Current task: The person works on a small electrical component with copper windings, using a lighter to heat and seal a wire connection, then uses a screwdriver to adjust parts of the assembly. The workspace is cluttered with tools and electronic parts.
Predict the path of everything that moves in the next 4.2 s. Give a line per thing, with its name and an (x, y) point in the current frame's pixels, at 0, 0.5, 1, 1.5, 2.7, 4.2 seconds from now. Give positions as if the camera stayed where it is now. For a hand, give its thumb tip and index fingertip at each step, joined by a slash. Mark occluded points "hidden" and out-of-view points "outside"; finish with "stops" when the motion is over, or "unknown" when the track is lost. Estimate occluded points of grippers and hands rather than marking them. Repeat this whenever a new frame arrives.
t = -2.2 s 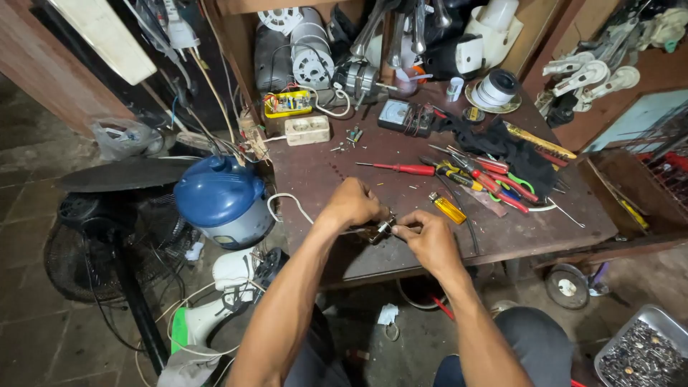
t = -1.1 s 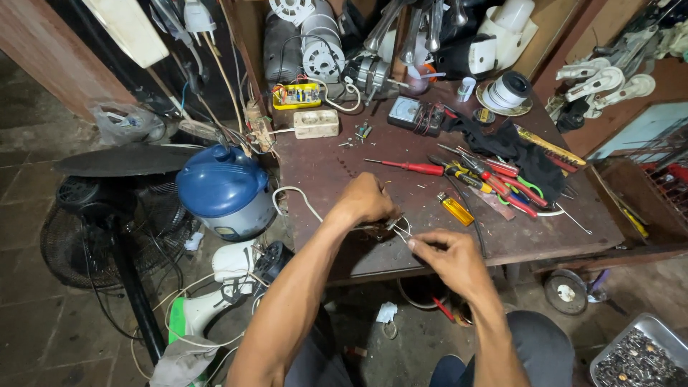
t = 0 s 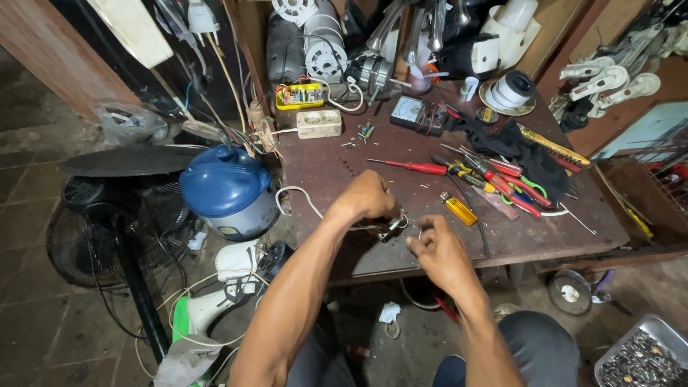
small motor stator with copper windings: (389, 227) (388, 226) (390, 227) (389, 227) (390, 225) (383, 211)
left hand: (391, 201)/(394, 209) (390, 201)/(391, 207) (392, 202)/(394, 208) (396, 199)/(390, 205) (395, 201)/(394, 208) (405, 227)/(399, 229)
right hand: (407, 244)/(418, 225) (410, 248)/(405, 244) (406, 249)/(402, 250) (409, 245)/(407, 247) (408, 231)/(416, 247) (403, 230)/(402, 243)

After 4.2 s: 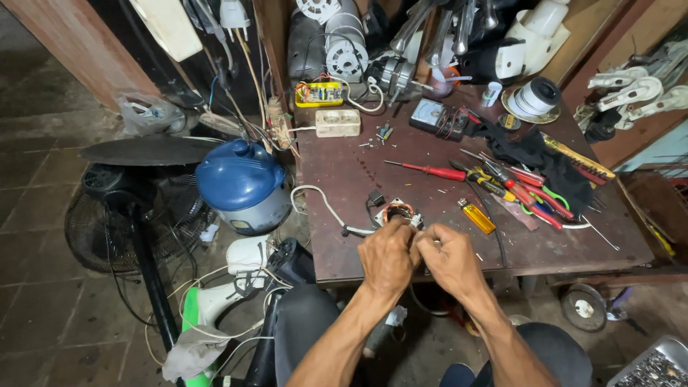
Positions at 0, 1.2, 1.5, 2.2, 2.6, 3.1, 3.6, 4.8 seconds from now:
small motor stator with copper windings: (398, 216) (398, 212) (403, 211) stops
left hand: (420, 233)/(414, 235) (416, 229)/(416, 228) (415, 224)/(417, 220) (400, 222)/(401, 221) (401, 218)/(401, 211) (405, 214)/(390, 217) (405, 210)/(379, 215) (412, 222)/(384, 216)
right hand: (418, 236)/(416, 250) (415, 214)/(418, 220) (444, 198)/(437, 204) (422, 217)/(415, 208) (424, 218)/(424, 217) (421, 218)/(436, 223) (419, 214)/(434, 221) (423, 221)/(433, 226)

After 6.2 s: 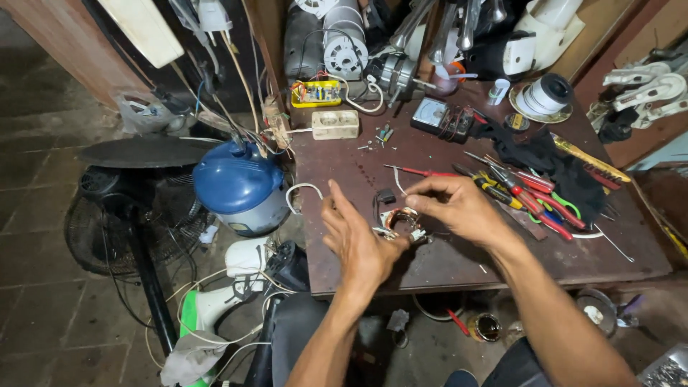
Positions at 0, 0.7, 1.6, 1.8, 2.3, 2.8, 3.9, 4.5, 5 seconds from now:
small motor stator with copper windings: (402, 225) (396, 213) (395, 180) (395, 181) (394, 185) (400, 207) (392, 186) (388, 186) (386, 187)
thin white binding string: (399, 183) (406, 210) (407, 212) (407, 213) (400, 194) (410, 186) (402, 188) (396, 194) (396, 193)
left hand: (405, 248)/(328, 182) (409, 230)/(325, 188) (403, 195)/(335, 188) (403, 197)/(333, 189) (402, 198)/(334, 190) (415, 236)/(337, 190) (399, 202)/(335, 194) stops
right hand: (406, 201)/(401, 192) (403, 205)/(405, 208) (425, 202)/(407, 208) (425, 201)/(405, 210) (393, 180)/(397, 201) (408, 173)/(404, 180) (408, 200)/(398, 204) (428, 206)/(404, 207) (414, 204)/(398, 209)

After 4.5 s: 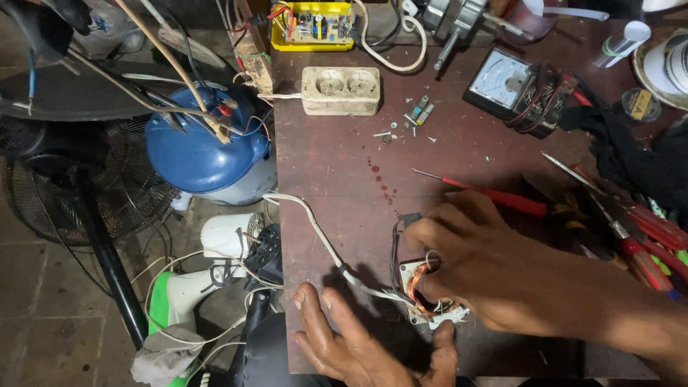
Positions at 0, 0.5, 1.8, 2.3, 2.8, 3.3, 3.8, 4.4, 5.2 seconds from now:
small motor stator with copper windings: (429, 291) (425, 292) (428, 297) (435, 312) (464, 347) (464, 350) (463, 347) (461, 340) (454, 336)
thin white binding string: (432, 259) (435, 264) (450, 266) (476, 295) (503, 324) (506, 326) (510, 328) (519, 331) (513, 343)
left hand: (442, 323)/(326, 295) (440, 324)/(326, 293) (450, 329)/(333, 268) (455, 352)/(384, 263) (476, 381)/(423, 330) (473, 382)/(429, 343) (468, 379)/(431, 363) (469, 378)/(423, 355) (463, 374)/(406, 352)
right hand: (486, 289)/(445, 296) (464, 293)/(434, 300) (445, 300)/(443, 303) (480, 335)/(453, 314) outside/(488, 356) (490, 372)/(475, 359) outside/(490, 366) outside/(502, 371) outside/(503, 381)

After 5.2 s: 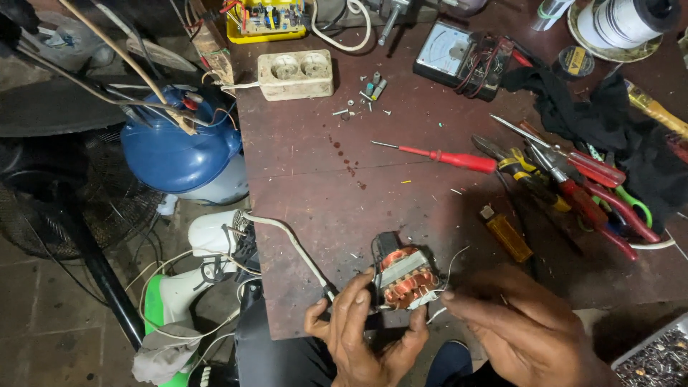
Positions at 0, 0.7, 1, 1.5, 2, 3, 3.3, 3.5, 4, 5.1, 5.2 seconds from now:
small motor stator with copper windings: (406, 277) (406, 277) (405, 278) (405, 275) (403, 275) (398, 271) (402, 279) (406, 287) (408, 296) (398, 288) (395, 287)
thin white binding string: (450, 271) (446, 277) (446, 277) (447, 260) (441, 265) (429, 275) (429, 275) (429, 275) (441, 363) (454, 358) (452, 356)
left hand: (420, 312)/(362, 293) (420, 312)/(363, 294) (418, 309)/(363, 297) (415, 315)/(361, 291) (413, 312)/(361, 292) (425, 302)/(363, 246) (428, 310)/(367, 258) (426, 318)/(381, 267) (421, 330)/(392, 271) (418, 311)/(413, 297) (416, 311)/(412, 295)
right hand: (453, 322)/(441, 303) (452, 292)/(445, 285) (442, 302)/(434, 294) (428, 297)/(419, 299) (411, 299)/(404, 290) (420, 313)/(438, 305) (414, 315)/(424, 322) (436, 332)/(434, 334) (441, 367)/(448, 383) (485, 374)/(482, 377) (501, 375)/(494, 380)

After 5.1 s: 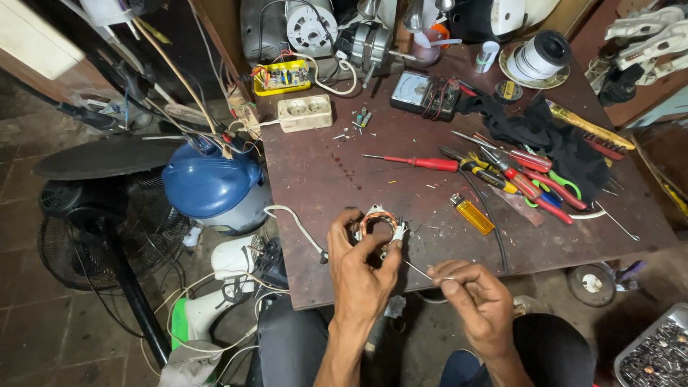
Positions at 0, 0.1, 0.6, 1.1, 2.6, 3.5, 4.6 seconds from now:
small motor stator with copper windings: (381, 230) (379, 230) (376, 228) (377, 229) (376, 225) (375, 230) (361, 224)
thin white binding string: (424, 273) (422, 272) (407, 263) (407, 257) (403, 228) (406, 241) hidden
left hand: (396, 244)/(392, 236) (394, 243)/(391, 237) (391, 254)/(388, 244) (395, 252)/(391, 242) (391, 245)/(386, 232) (385, 254)/(392, 246) (371, 252)/(387, 258)
right hand: (447, 284)/(447, 288) (458, 283)/(454, 287) (447, 284)/(444, 283) (451, 262)/(449, 268) (413, 227)/(411, 231) (408, 228)/(406, 209) (387, 236)/(378, 227)

